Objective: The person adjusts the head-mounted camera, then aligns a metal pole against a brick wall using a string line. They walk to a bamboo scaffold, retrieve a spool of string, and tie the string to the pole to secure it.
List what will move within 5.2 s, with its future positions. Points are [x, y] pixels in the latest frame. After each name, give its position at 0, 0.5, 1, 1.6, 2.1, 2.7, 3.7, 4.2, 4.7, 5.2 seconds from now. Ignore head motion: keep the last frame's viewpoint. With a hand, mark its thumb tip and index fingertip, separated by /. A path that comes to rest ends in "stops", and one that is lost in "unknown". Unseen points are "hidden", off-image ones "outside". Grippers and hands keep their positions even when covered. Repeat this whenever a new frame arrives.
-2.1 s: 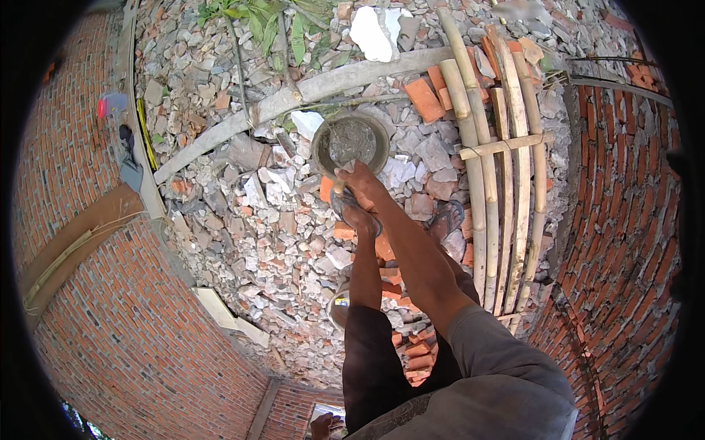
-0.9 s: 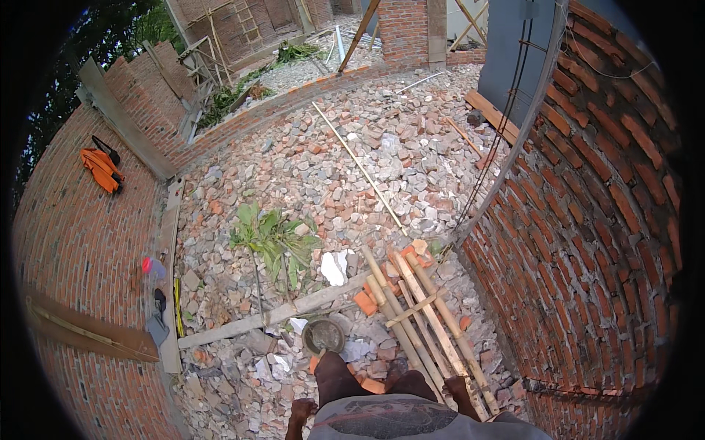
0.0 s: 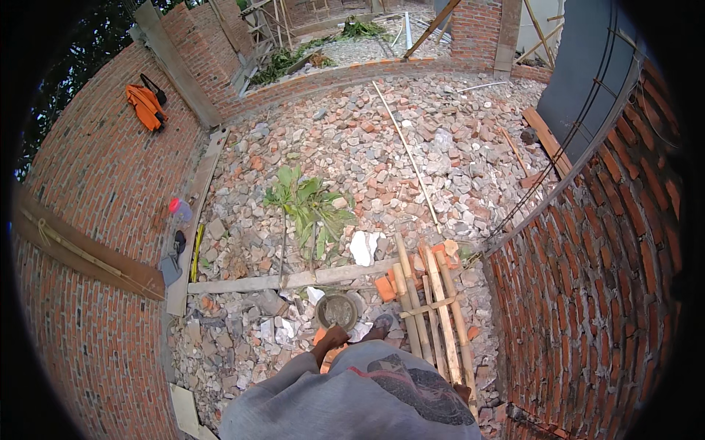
left hand: [344, 342]/[340, 340] [356, 303]/[355, 300] [360, 295]/[357, 295] [334, 298]/[329, 302] [348, 298]/[347, 292] [423, 253]/[417, 255] [431, 236]/[428, 231] [572, 84]/[573, 89] unknown
right hand: [451, 379]/[448, 382] [435, 365]/[435, 368] [424, 383]/[426, 387] [413, 380]/[416, 383] [421, 372]/[421, 376] [466, 361]/[467, 370] [637, 204]/[633, 215] [594, 274]/[595, 281] [581, 305]/[574, 315] [562, 314]/[556, 322]

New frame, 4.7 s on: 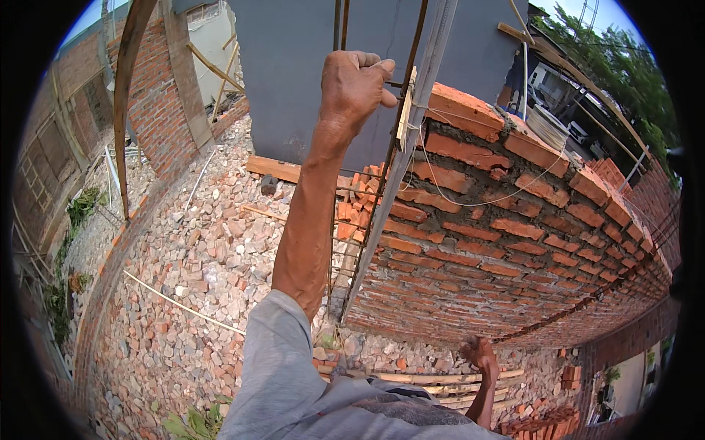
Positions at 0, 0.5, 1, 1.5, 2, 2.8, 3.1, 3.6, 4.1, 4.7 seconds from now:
left hand: [392, 63]/[382, 63] [393, 56]/[393, 66] [387, 50]/[391, 59] [391, 49]/[386, 54] [409, 50]/[414, 49] [390, 66]/[387, 58] [398, 68]/[396, 64] [415, 102]/[400, 97] [391, 109]/[384, 124] [366, 129]/[367, 132]
right hand: [467, 339]/[467, 345] [457, 349]/[458, 354] [461, 329]/[465, 327] [511, 152]/[497, 150] [418, 57]/[418, 63] [434, 38]/[432, 42] [435, 31]/[430, 35] [441, 46]/[438, 49] [481, 148]/[471, 152] [378, 222]/[377, 199]

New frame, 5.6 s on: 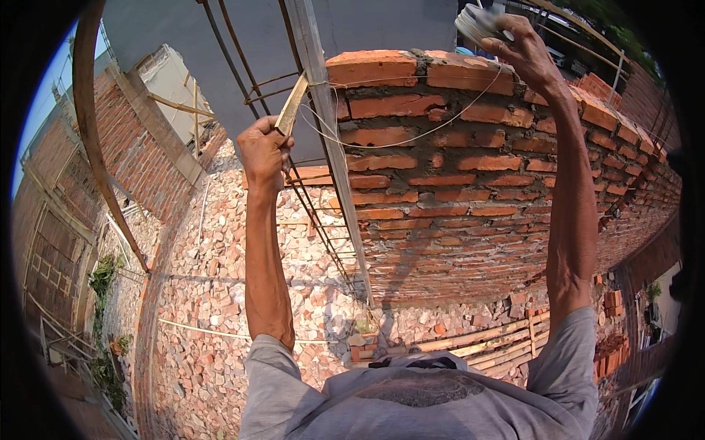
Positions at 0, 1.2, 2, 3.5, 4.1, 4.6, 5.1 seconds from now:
spool of white string: [480, 27] [400, 258] [293, 330] [255, 359] [251, 322] [241, 340] [252, 315]
left hand: [287, 119]/[290, 117] [304, 136]/[285, 133] [287, 335]/[289, 314] [247, 361]/[247, 351] [241, 327]/[241, 313] [235, 345]/[229, 333] [242, 320]/[241, 305]
right hand: [486, 42]/[494, 22] [418, 288]/[413, 256] [408, 129]/[410, 106] [415, 116]/[419, 107] [470, 22]/[461, 29] [541, 92]/[518, 88] [382, 77]/[396, 92]

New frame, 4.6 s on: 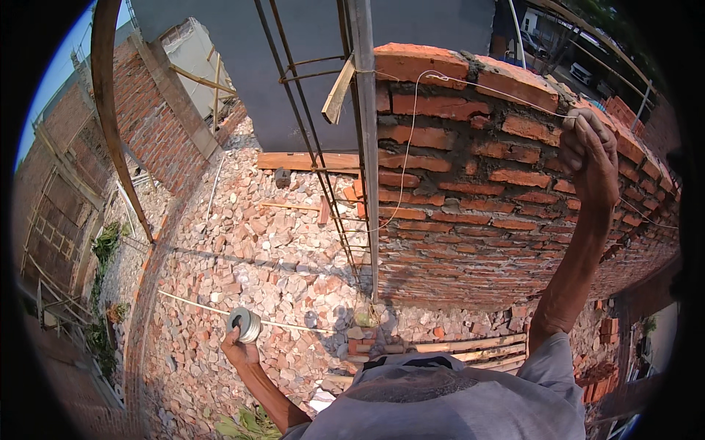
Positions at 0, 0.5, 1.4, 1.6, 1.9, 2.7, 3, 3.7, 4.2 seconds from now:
spool of white string: [243, 326] [257, 300] [250, 319] [251, 312] [253, 279] [142, 250] [112, 243] [233, 175] [331, 187]
left hand: [237, 330]/[233, 317] [247, 305]/[247, 290] [241, 325]/[240, 309] [246, 317]/[243, 301] [243, 281]/[239, 256] [118, 266]/[122, 244] [89, 275]/[88, 238] [118, 216]/[222, 29] [310, 240]/[331, 74]
right hand: [587, 120]/[565, 111] [432, 75]/[441, 92] [427, 252]/[432, 253] [461, 250]/[469, 253] [557, 204]/[559, 214] [605, 13]/[598, 34] unknown

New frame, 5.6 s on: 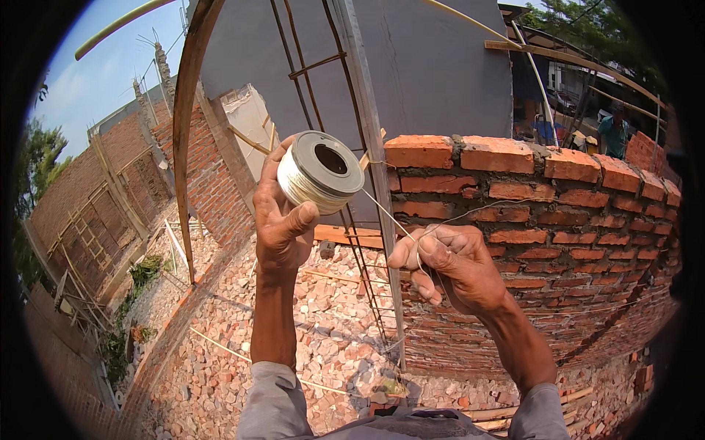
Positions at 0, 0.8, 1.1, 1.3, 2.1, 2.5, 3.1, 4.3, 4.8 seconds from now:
spool of white string: [321, 173] [328, 187] [378, 275] [327, 289] [273, 149] [259, 178] [272, 59] [319, 42] [324, 46]
left hand: [316, 208]/[298, 141] [294, 216]/[303, 163] [364, 296]/[390, 230] [243, 281]/[350, 226] [288, 153]/[261, 132] [205, 171]/[284, 127] [232, 58]/[265, 45] [322, 42]/[313, 44] [327, 50]/[316, 41]
right hand: [430, 239]/[401, 259] [431, 283]/[428, 295] [501, 229]/[477, 251] [485, 201]/[474, 237] [429, 115]/[427, 150] [386, 63]/[387, 87] [371, 45]/[376, 63] [366, 22]/[367, 40] [379, 18]/[380, 29]

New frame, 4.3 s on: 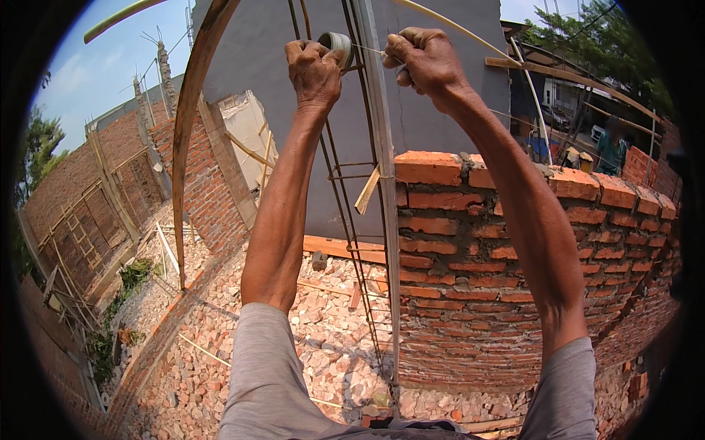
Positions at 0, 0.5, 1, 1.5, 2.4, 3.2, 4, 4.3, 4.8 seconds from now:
left hand: [338, 51]/[328, 53] [342, 60]/[330, 50] [346, 59]/[330, 41] [341, 25]/[331, 19] [348, 5]/outside [358, 7]/outside outside [348, 3]/outside [349, 8]/outside
right hand: [388, 36]/[387, 53] [399, 32]/[397, 43] [397, 44]/[395, 46] [379, 36]/[374, 36] [378, 34]/[367, 37] [380, 45]/[368, 43] [378, 49]/[362, 50] [375, 41]/[360, 42] [374, 41]/[359, 41]

